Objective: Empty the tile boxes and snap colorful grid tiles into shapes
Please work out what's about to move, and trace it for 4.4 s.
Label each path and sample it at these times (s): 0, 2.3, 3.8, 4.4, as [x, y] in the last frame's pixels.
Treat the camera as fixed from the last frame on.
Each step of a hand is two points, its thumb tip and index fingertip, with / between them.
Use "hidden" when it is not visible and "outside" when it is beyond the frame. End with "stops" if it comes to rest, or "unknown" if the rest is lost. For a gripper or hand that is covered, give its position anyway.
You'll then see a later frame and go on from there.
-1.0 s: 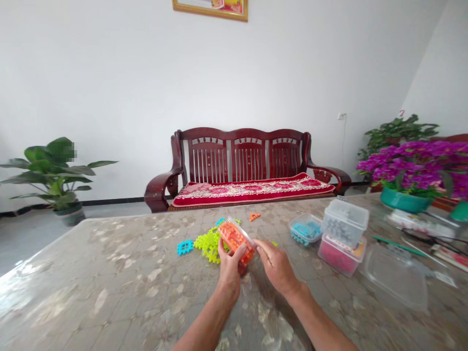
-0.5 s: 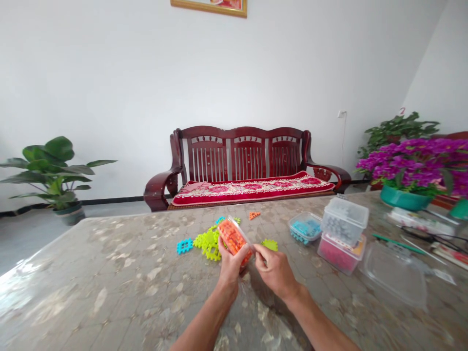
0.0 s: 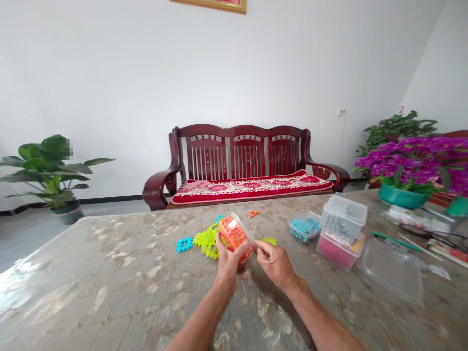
clear plastic box for orange tiles: [235, 240] [239, 232] [243, 235] [241, 238]
bunch of orange grid tiles: [235, 240] [249, 245] [251, 239] [251, 239]
left hand: [246, 240]/[220, 233] [250, 249]/[228, 224] [234, 238]/[244, 237] [239, 245]/[234, 233]
right hand: [260, 250]/[251, 246] [275, 239]/[271, 232] [247, 260]/[238, 255] [254, 254]/[248, 244]

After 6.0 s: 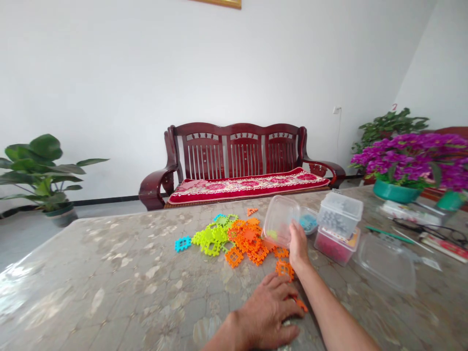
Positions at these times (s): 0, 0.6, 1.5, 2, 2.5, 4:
clear plastic box for orange tiles: [282, 221] [265, 232] [243, 228] [243, 225] [238, 227] [242, 226]
clear plastic box for blue tiles: [309, 223] [309, 223] [309, 223] [309, 223] [304, 222] [270, 232]
clear lid of blue tile box: [309, 217] [309, 217] [309, 217] [309, 217] [304, 217] [271, 221]
bunch of orange grid tiles: [251, 242] [242, 231] [247, 223] stops
bunch of blue grid tiles: [308, 223] [308, 223] [308, 223] [308, 223] [303, 222] [263, 235]
left hand: [302, 334]/[312, 321] [255, 262]/[259, 248] [241, 239]/[239, 229] [246, 241]/[242, 229] [240, 240]/[237, 232] [239, 239]/[233, 229]
right hand: [292, 224]/[289, 219] [279, 234]/[281, 217] [254, 256]/[257, 225] [260, 242]/[264, 222] [296, 232]/[290, 222] [253, 255]/[262, 221]

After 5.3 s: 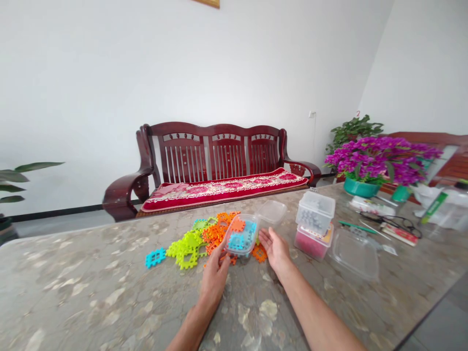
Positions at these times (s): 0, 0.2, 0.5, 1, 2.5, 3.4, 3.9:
clear plastic box for blue tiles: [241, 237] [239, 236] [231, 233] [228, 246] [231, 257] [232, 261] [225, 257]
clear lid of blue tile box: [241, 232] [239, 230] [232, 228] [227, 243] [234, 239] [238, 243] [248, 241]
bunch of blue grid tiles: [242, 239] [239, 238] [231, 237] [230, 251] [235, 262] [236, 265] [229, 258]
left hand: [231, 255]/[230, 241] [228, 255]/[227, 239] [227, 257]/[228, 241] [207, 244]/[207, 235] [239, 267]/[242, 246] [238, 271]/[245, 250] [231, 261]/[226, 241]
right hand: [267, 225]/[268, 229] [258, 228]/[254, 223] [244, 243]/[242, 230] [248, 255]/[242, 231] [243, 248]/[242, 253] [256, 238]/[255, 255] [267, 229]/[267, 242]

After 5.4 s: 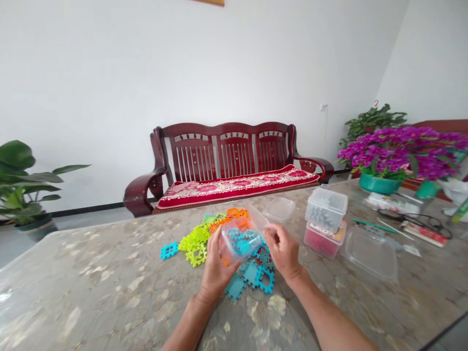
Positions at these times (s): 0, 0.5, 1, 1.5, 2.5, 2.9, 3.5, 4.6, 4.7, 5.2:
clear plastic box for blue tiles: [239, 244] [244, 246] [238, 248] [242, 248] [245, 253] stops
clear lid of blue tile box: [260, 223] [249, 237] [239, 240] [242, 241] [244, 247] stops
bunch of blue grid tiles: [250, 265] [245, 274] stops
left hand: [240, 255]/[221, 227] [242, 260]/[232, 235] [225, 246]/[224, 237] [225, 248]/[225, 237] [228, 249]/[229, 238] [217, 241]/[227, 240] stops
right hand: [266, 231]/[265, 229] [241, 256]/[234, 253] [254, 244]/[245, 231] [261, 237]/[260, 224] [268, 228]/[258, 230] [264, 231]/[255, 230] stops

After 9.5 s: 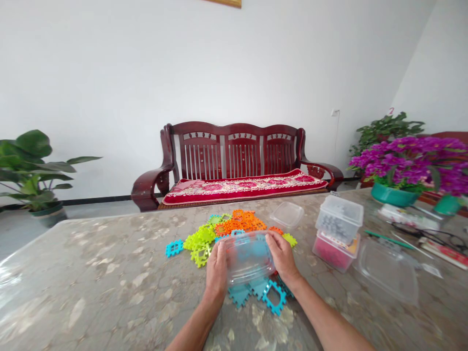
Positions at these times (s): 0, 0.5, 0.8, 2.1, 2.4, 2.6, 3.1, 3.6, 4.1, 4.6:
clear plastic box for blue tiles: [247, 258] [243, 238] [256, 216] [287, 210] [292, 209] stops
clear lid of blue tile box: [247, 253] [243, 234] [256, 212] [287, 205] [293, 203] stops
bunch of blue grid tiles: [256, 284] [256, 284] [256, 284] [256, 284] [256, 284] [258, 274] [244, 250] [243, 246] stops
left hand: [224, 241]/[234, 240] [222, 235]/[227, 229] [243, 214]/[245, 211] unknown
right hand: [267, 236]/[260, 235] [287, 228]/[278, 231] [287, 229]/[279, 236] [289, 228]/[281, 233] [290, 228]/[281, 232] [293, 227]/[283, 229] [287, 228]/[279, 231] [309, 220]/[305, 212] [318, 207]/[326, 202] [321, 207]/[330, 201]

